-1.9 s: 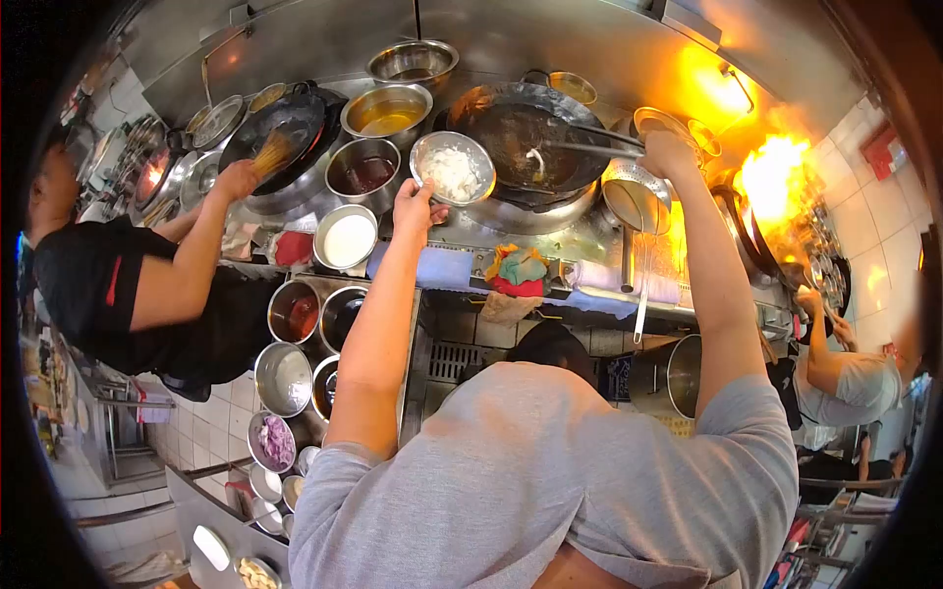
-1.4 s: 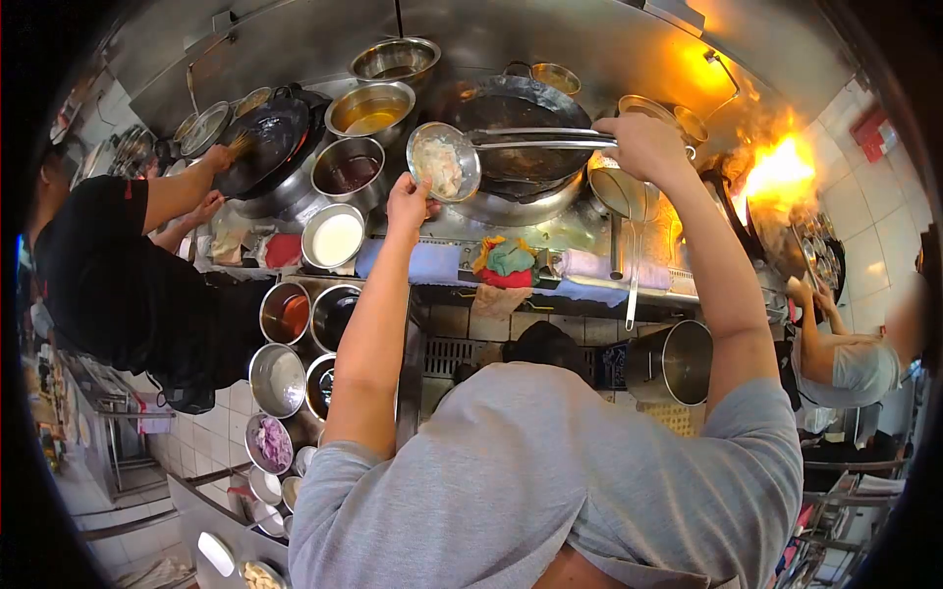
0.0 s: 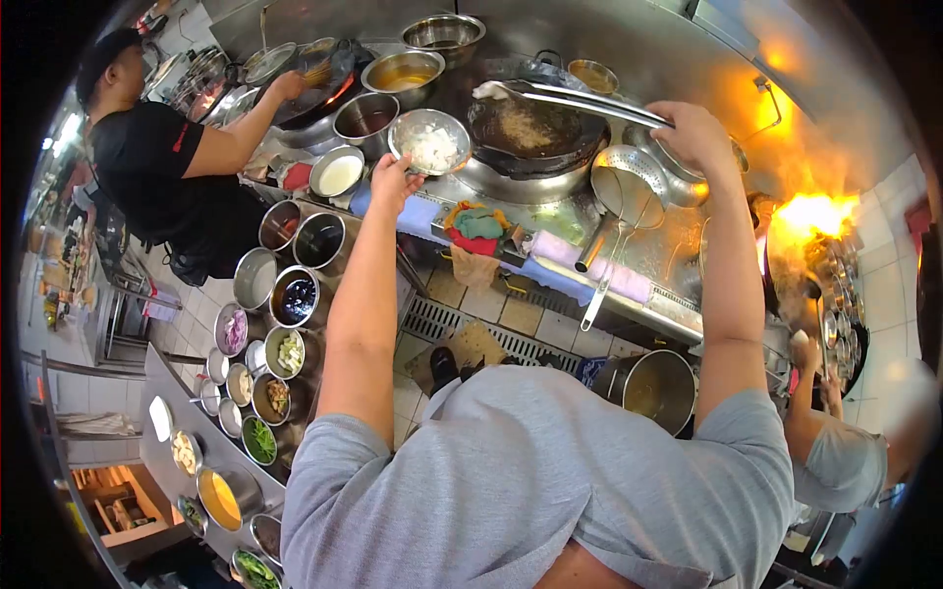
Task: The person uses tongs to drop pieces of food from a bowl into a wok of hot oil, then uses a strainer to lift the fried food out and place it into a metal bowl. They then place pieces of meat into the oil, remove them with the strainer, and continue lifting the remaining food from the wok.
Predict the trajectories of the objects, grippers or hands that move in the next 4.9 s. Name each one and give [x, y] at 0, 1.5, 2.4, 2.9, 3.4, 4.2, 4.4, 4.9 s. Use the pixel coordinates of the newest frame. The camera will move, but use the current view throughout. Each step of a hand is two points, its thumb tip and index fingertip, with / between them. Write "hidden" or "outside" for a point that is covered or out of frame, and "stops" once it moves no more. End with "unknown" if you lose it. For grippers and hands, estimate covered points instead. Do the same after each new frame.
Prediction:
small steel bowl: [429, 141] [380, 141] [391, 133] [370, 143] [406, 135] [447, 142] [437, 147] [432, 151]
long metal tongs: [582, 100] [429, 101] [466, 80] [501, 62] [490, 98] [535, 139] [558, 116] [532, 90]
battered meat pieces: [432, 149] [381, 147] [395, 139] [373, 148] [410, 141] [443, 149] [439, 156] [434, 160]
left hand: [409, 150]/[408, 154] [362, 140]/[357, 148] [376, 141]/[376, 147] [355, 153]/[350, 162] [393, 147]/[390, 154] [428, 155]/[423, 164] [419, 158]/[415, 165] [414, 157]/[410, 166]
right hand: [661, 129]/[654, 107] [488, 85]/[475, 63] [536, 94]/[533, 71] [547, 89]/[557, 74] [573, 117]/[567, 91] [609, 134]/[593, 113] [636, 136]/[629, 115] [601, 97]/[596, 77]

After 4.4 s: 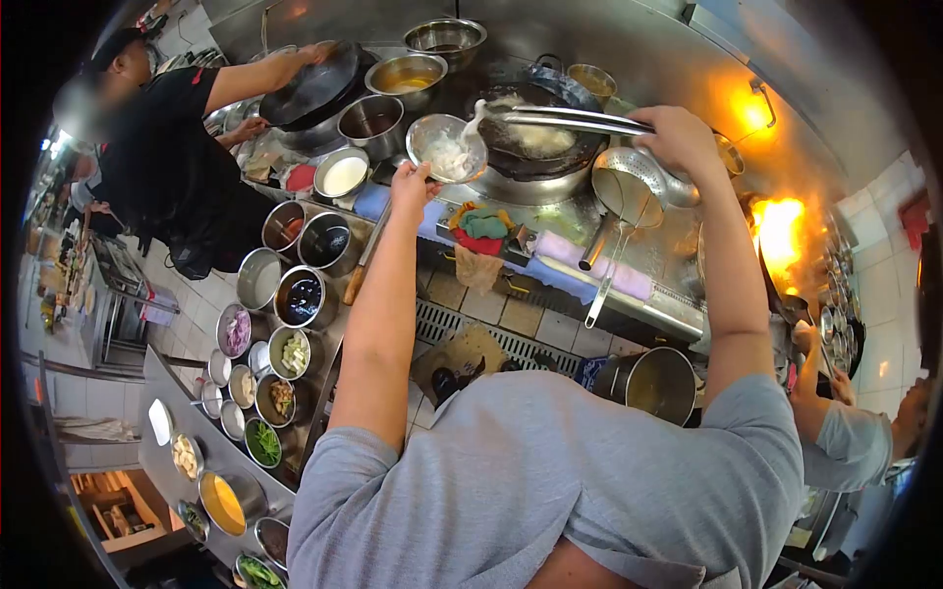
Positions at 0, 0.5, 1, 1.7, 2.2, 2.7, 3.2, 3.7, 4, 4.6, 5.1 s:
small steel bowl: [446, 147] [441, 151] [440, 159] [414, 161] [415, 168] [393, 155] [397, 160] [406, 158] [402, 164] [399, 156] [424, 158]
long metal tongs: [567, 118] [542, 92] [573, 90] [482, 125] [531, 101] [444, 131] [519, 89] [423, 148] [495, 98] [455, 136] [539, 98]
battered meat pieces: [448, 156] [452, 159] [452, 168] [427, 168] [440, 171] [415, 159] [430, 164] [432, 164] [433, 170] [520, 125] [520, 125]
left hand: [429, 158]/[425, 165] [424, 157]/[419, 165] [416, 162]/[414, 169] [393, 169]/[389, 177] [397, 174]/[392, 182] [383, 172]/[379, 182] [384, 172]/[383, 178] [384, 165]/[378, 175] [383, 172]/[381, 179] [387, 167]/[382, 177] [405, 166]/[403, 175]
right hand: [642, 137]/[634, 117] [608, 100]/[603, 81] [652, 108]/[643, 84] [567, 116]/[551, 90] [603, 116]/[600, 95] [514, 121]/[503, 97] [579, 105]/[580, 93] [498, 122]/[480, 102] [580, 118]/[572, 90] [518, 120]/[516, 105] [605, 116]/[604, 97]

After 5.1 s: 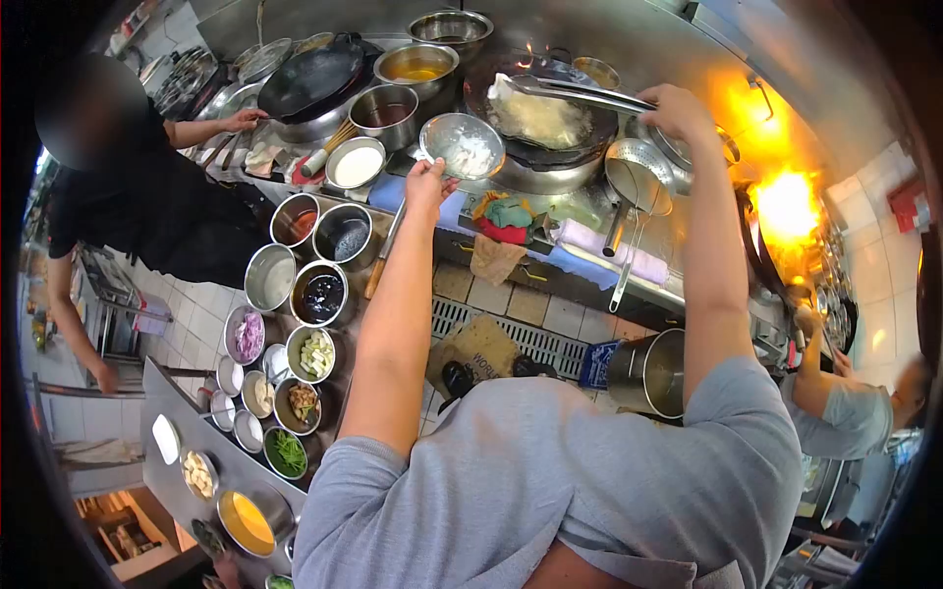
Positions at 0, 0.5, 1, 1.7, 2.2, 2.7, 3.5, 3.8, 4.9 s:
small steel bowl: [461, 146] [474, 140] [472, 148] [483, 133] [468, 144] [478, 141] [472, 140] [457, 144] [480, 148]
long metal tongs: [584, 93] [547, 127] [582, 88] [573, 114] [563, 78] [577, 95] [587, 80] [549, 64] [604, 102]
left hand: [442, 153]/[439, 162] [452, 149]/[446, 160] [454, 157]/[452, 164] [471, 143]/[466, 153] [455, 153]/[451, 162] [470, 149]/[466, 158] [463, 152]/[460, 161] [447, 156]/[443, 165] [462, 157]/[458, 165]
right hand: [646, 114]/[643, 95] [618, 112]/[599, 99] [637, 105]/[631, 87] [640, 121]/[628, 100] [613, 91]/[611, 79] [646, 112]/[642, 94] [645, 97]/[641, 81] [608, 87]/[606, 72] [677, 124]/[668, 100]

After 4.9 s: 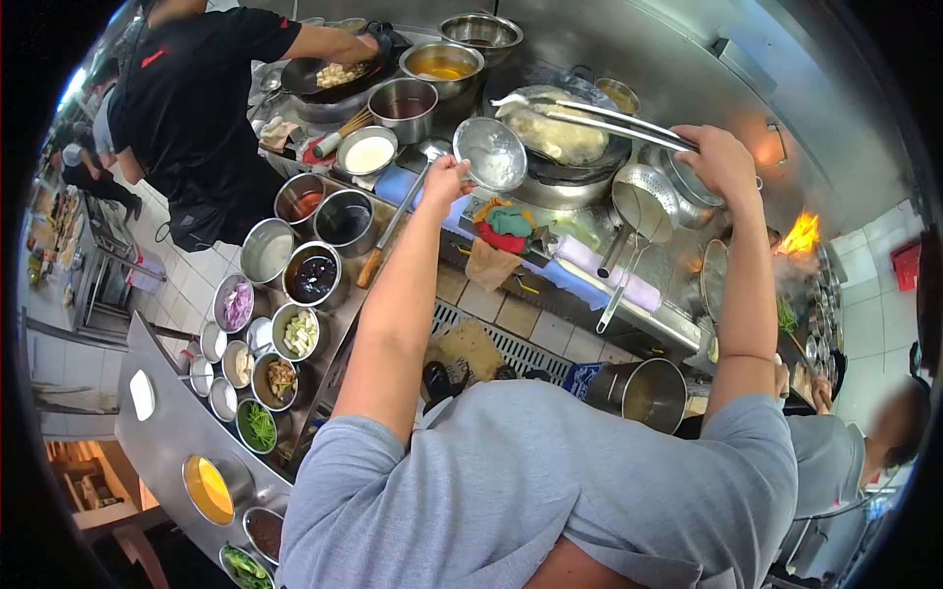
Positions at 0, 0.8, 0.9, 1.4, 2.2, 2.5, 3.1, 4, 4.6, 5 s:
small steel bowl: [489, 153] [479, 142] [475, 141] [457, 152] [465, 147] [464, 144] [469, 142] [464, 141] [395, 275] [407, 587]
long metal tongs: [616, 122] [543, 140] [554, 139] [575, 85] [573, 97] [568, 86] [584, 103] [596, 107] [527, 121] [417, 359]
left hand: [471, 159]/[466, 167] [455, 150]/[446, 159] [457, 147]/[450, 156] [442, 154]/[439, 165] [451, 153]/[446, 161] [453, 148]/[447, 158] [455, 145]/[448, 154] [451, 145]/[446, 155] [381, 306]/[387, 304] outside
right hand: [685, 152]/[680, 128] [618, 146]/[606, 123] [635, 153]/[627, 128] [622, 111]/[630, 102] [627, 122]/[628, 112] [628, 114]/[631, 97] [646, 132]/[649, 114] [663, 144]/[662, 121] [546, 188]/[534, 185] [477, 359]/[477, 370]

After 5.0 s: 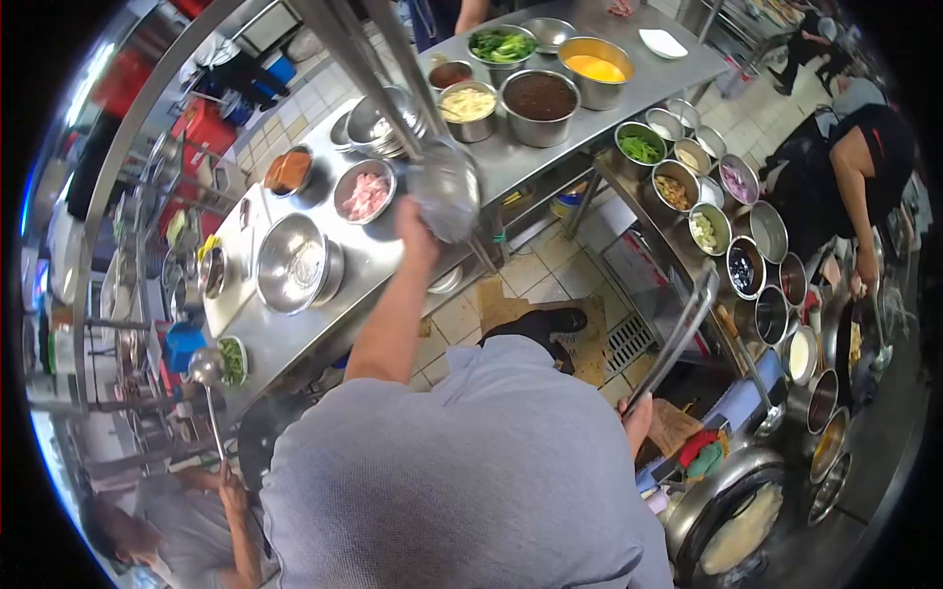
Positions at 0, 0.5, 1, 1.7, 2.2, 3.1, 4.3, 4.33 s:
long metal tongs: [675, 339] [688, 336] [731, 554] outside [566, 560] [500, 504] hidden hidden
fine mesh skimmer with flat metal handle: [632, 578] [632, 578] [632, 578] [632, 578] [632, 578] [632, 578] [742, 566] [750, 563]
left hand: [409, 195]/[421, 190] [474, 173]/[482, 180] [622, 286]/[615, 286] [629, 285]/[623, 284] [636, 302]/[632, 300] [620, 310]/[619, 306] [598, 282]/[595, 283] [598, 283]/[595, 283]
right hand: [650, 392]/[636, 386] [657, 398]/[647, 392] [671, 573]/[677, 581] outside [551, 509]/[538, 521] [482, 510]/[481, 500] [702, 559]/[699, 560] [709, 559]/[706, 559]

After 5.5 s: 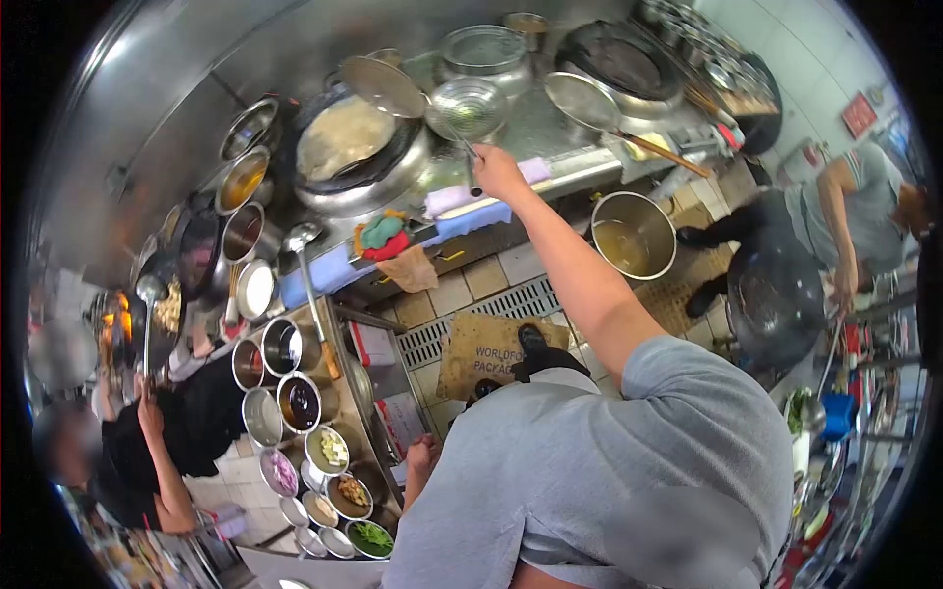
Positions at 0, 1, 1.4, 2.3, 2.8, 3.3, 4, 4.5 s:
fine mesh skimmer with flat metal handle: [382, 85] [509, 43] outside [358, 99] [285, 100] [294, 91] [308, 82] [373, 79]
large perforated steel strainer ladle: [467, 109] [465, 109] [475, 85] [298, 132] [298, 145] [299, 134] [300, 138] [291, 137]
battered meat pieces: [345, 137] [345, 137] [345, 137] [344, 130] [317, 142] [303, 133] [307, 141] [338, 137]
left hand: [426, 429]/[429, 431] [459, 173]/[467, 186] [475, 137]/[474, 140] [325, 146]/[326, 143] [309, 154]/[308, 156] [316, 150]/[315, 151] [306, 160]/[304, 162] [322, 171]/[325, 167]
right hand: [476, 157]/[472, 147] [559, 96]/[560, 87] [560, 72]/[558, 64] [397, 116]/[393, 115] [364, 109]/[362, 106] [359, 139]/[357, 135] [362, 155]/[360, 153] [402, 125]/[404, 127]

